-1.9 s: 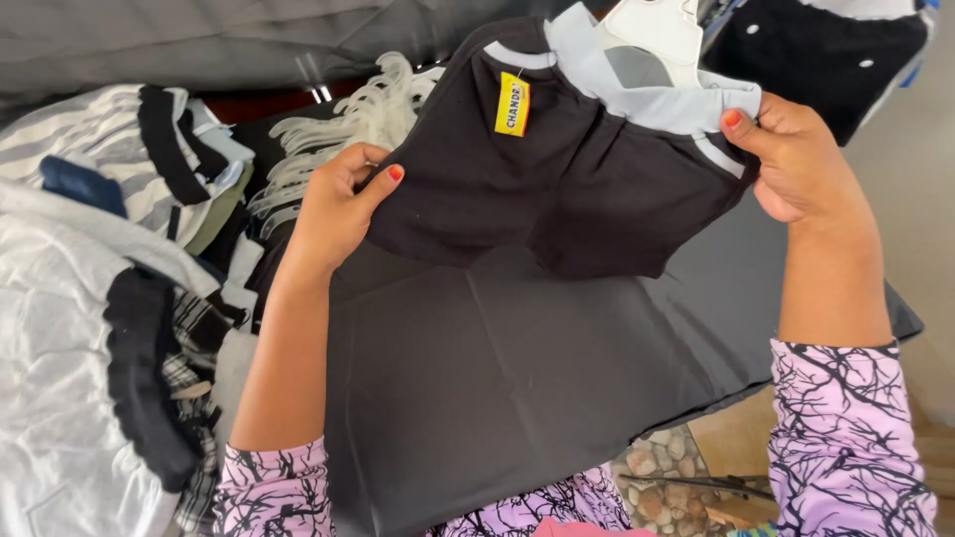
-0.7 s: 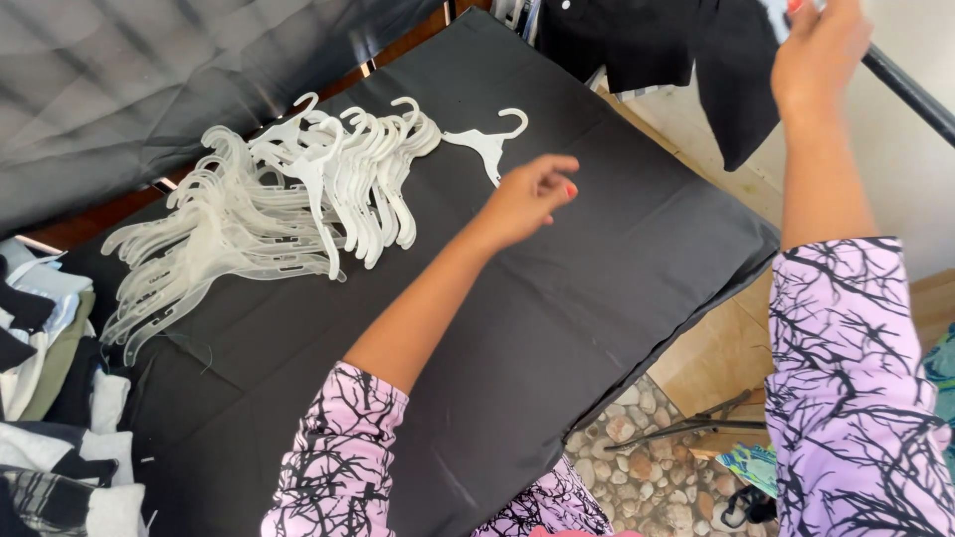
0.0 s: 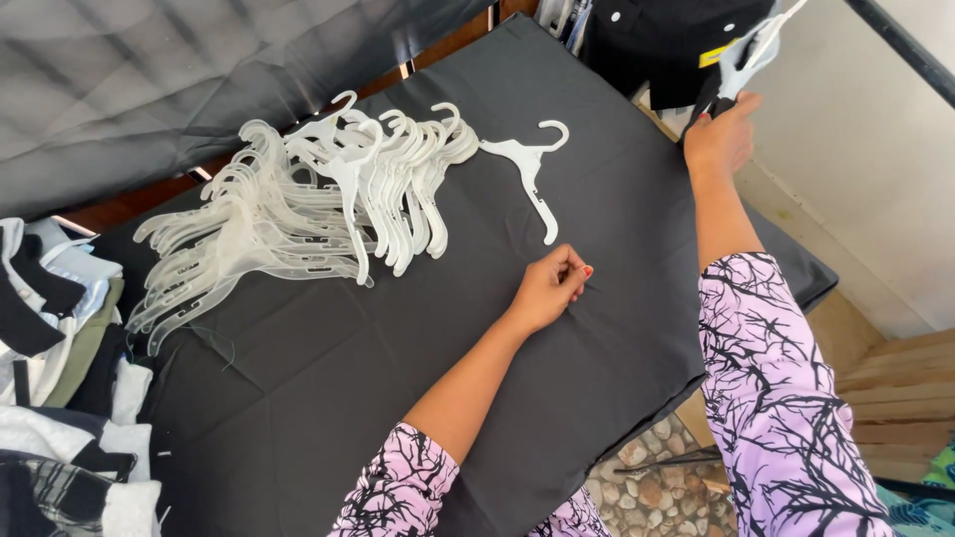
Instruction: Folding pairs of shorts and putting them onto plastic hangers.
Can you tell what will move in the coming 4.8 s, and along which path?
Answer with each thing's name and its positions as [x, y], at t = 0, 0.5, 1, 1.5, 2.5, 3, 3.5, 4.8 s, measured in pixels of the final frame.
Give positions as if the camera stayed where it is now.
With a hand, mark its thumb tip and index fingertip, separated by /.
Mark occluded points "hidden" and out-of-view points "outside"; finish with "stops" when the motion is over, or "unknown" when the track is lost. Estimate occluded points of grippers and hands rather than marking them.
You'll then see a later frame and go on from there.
black shorts with pale blue waistband on a hanger: [727, 75] [675, 46] [428, 173] stops
white plastic hanger: [527, 158] [527, 158] [527, 158] [721, 29] outside outside [621, 28] [321, 241]
left hand: [589, 269]/[578, 280] [585, 265]/[577, 275] [541, 238]/[542, 231] [542, 241]/[541, 229] [545, 245]/[546, 233] [549, 245]/[549, 234] [546, 247]/[549, 234] [361, 347]/[360, 354]
right hand: [711, 118]/[738, 101] [637, 65]/[659, 30] [553, 219]/[563, 188] [703, 140]/[691, 128] [797, 80]/[783, 69] [771, 38]/outside [628, 106]/[626, 102] [393, 321]/[406, 318]

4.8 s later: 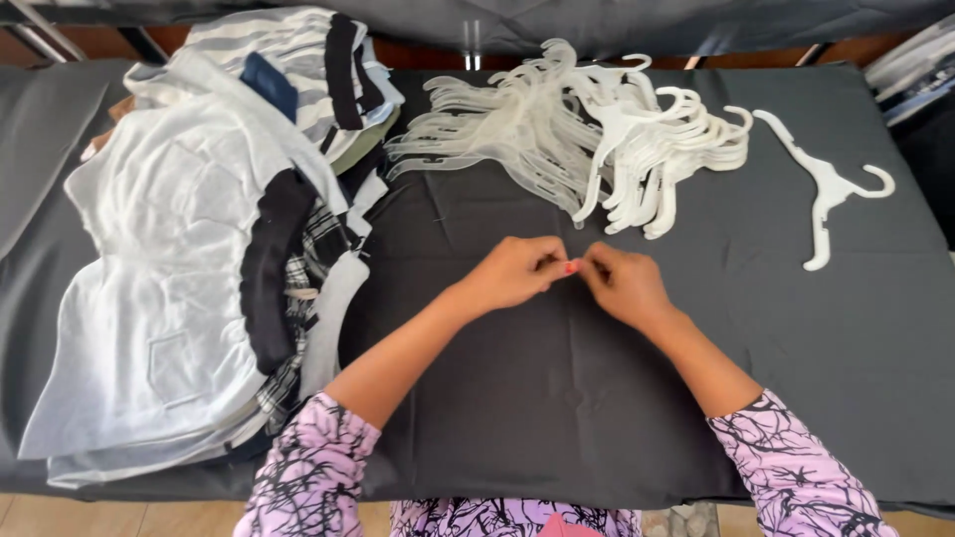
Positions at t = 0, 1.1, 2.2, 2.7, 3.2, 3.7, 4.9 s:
light grey shorts with black waistband: [172, 276] [237, 271] [600, 319] [557, 330] [554, 319] [547, 322] [546, 323]
left hand: [570, 267]/[561, 272] [323, 119]/[307, 125] [434, 186]/[411, 181] [554, 328]/[555, 258] [498, 317]/[507, 273] [511, 402]/[521, 346] [445, 375]/[427, 320]
right hand: [580, 264]/[591, 267] [495, 327]/[499, 263] [837, 194]/[828, 170] [549, 296]/[565, 239] [632, 289]/[633, 251] [581, 382]/[575, 329] [663, 350]/[689, 307]

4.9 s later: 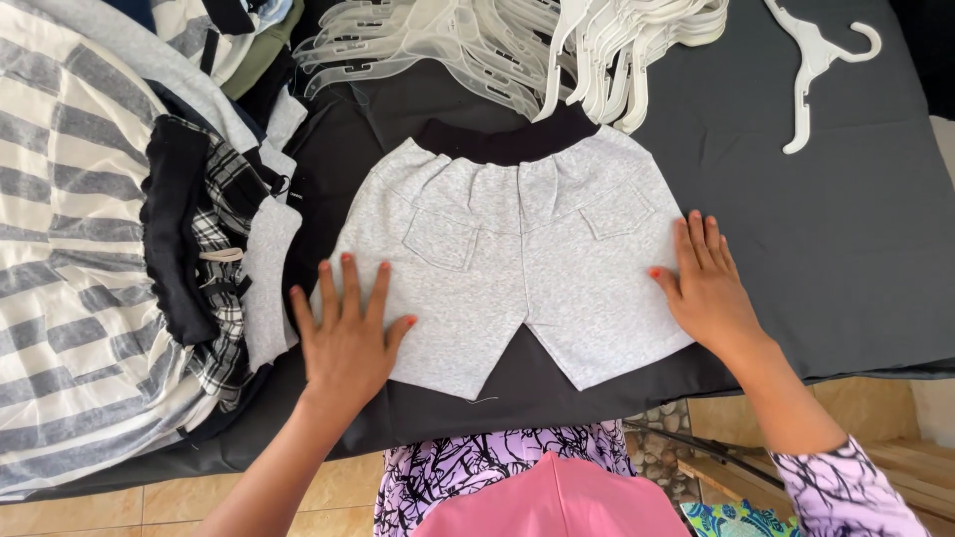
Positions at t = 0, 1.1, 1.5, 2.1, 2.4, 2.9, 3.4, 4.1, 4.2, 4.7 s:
light grey shorts with black waistband: [522, 254] [526, 260] [524, 251] [525, 252] [520, 254] [561, 251] [476, 280] [479, 281] [497, 270] [508, 256]
left hand: [416, 319]/[389, 262] [521, 238]/[513, 167] [470, 228]/[462, 175] [519, 346]/[528, 293] [506, 347]/[529, 306] [562, 345]/[575, 295] [398, 243]/[396, 243] [494, 253]/[486, 188] [500, 244]/[489, 183] [498, 263]/[492, 204]
right hand: [647, 271]/[676, 221] [518, 218]/[519, 161] [602, 227]/[595, 183] [572, 336]/[561, 284] [681, 285]/[719, 257] [737, 224]/[744, 224] [437, 329]/[429, 293] [478, 253]/[486, 195] [488, 243]/[495, 187] [517, 286]/[521, 231]

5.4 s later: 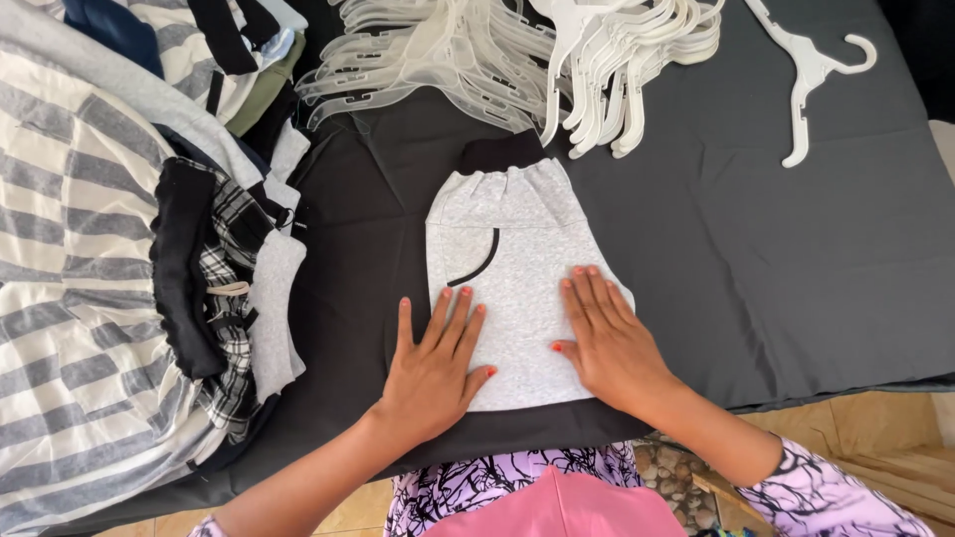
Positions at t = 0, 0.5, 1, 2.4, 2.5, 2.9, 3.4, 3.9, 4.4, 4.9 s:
light grey shorts with black waistband: [519, 280] [521, 277] [520, 279] [552, 304] [580, 292] [489, 283] [490, 278] [488, 279] [482, 280] [495, 277]
left hand: [499, 369]/[489, 306] [523, 340]/[500, 260] [520, 282]/[497, 217] [558, 152]/[520, 181] [537, 137]/[505, 171] [413, 239]/[415, 186] [486, 280]/[458, 214] [492, 343]/[466, 278] [479, 375]/[454, 311] [499, 329]/[472, 248]
right hand: [550, 345]/[559, 283] [524, 273]/[538, 215] [519, 250]/[537, 199] [639, 352]/[665, 313] [661, 373]/[692, 329] [519, 364]/[508, 330] [483, 251]/[486, 198] [514, 308]/[521, 252] [514, 330]/[516, 268] [496, 244]/[497, 197]

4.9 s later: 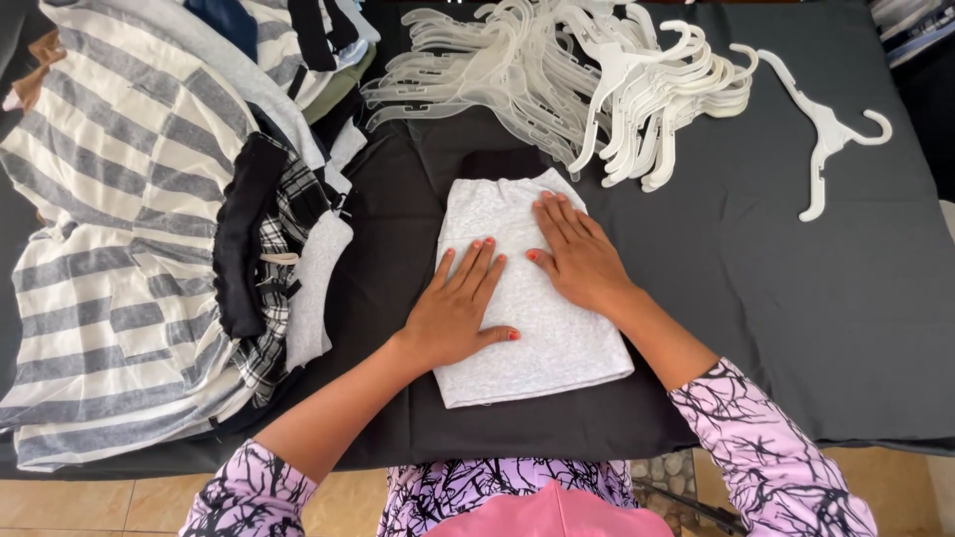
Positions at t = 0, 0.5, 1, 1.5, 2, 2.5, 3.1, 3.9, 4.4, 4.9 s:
light grey shorts with black waistband: [522, 286] [510, 281] [513, 280] [500, 282] [509, 282] [506, 281] [507, 281] [517, 301] [597, 258] [635, 300]
left hand: [520, 337]/[502, 256] [505, 252]/[483, 206] [509, 342]/[486, 272] [499, 383]/[482, 321] [499, 367]/[482, 301] [509, 264]/[488, 207] [457, 204]/[439, 169] [488, 238]/[481, 182] [504, 220]/[479, 217] [382, 316]/[400, 339]
right hand: [526, 255]/[531, 211] [519, 233]/[531, 194] [522, 284]/[523, 237] [509, 349]/[519, 288] [526, 314]/[529, 256] [504, 245]/[503, 207] [536, 202]/[546, 164] [532, 219]/[542, 204] [764, 138]/[772, 154] [946, 216]/[952, 217]

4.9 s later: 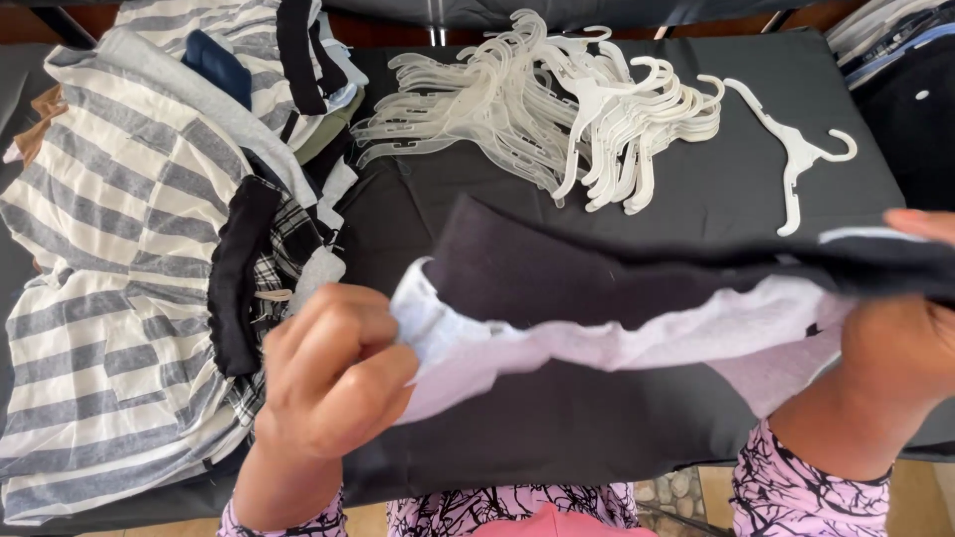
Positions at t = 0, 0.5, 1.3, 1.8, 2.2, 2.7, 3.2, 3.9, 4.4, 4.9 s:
light grey shorts with black waistband: [612, 313] [548, 366] [540, 347] [537, 338] stops
left hand: [379, 335]/[397, 357] [518, 345]/[520, 267] [537, 355]/[533, 288] [512, 370]/[504, 314] [498, 386]/[500, 331] [545, 418]/[544, 363] [447, 372]/[432, 318] [479, 334]/[472, 284] [521, 316]/[517, 257] [545, 375]/[530, 305]
right hand: [889, 225]/[892, 226] [580, 289]/[588, 235] [545, 329]/[536, 284] [562, 352]/[572, 293] [585, 350]/[585, 299] [534, 402]/[538, 344] [647, 339]/[673, 303] [600, 307]/[603, 260] [535, 286]/[535, 241] [532, 352]/[540, 294]

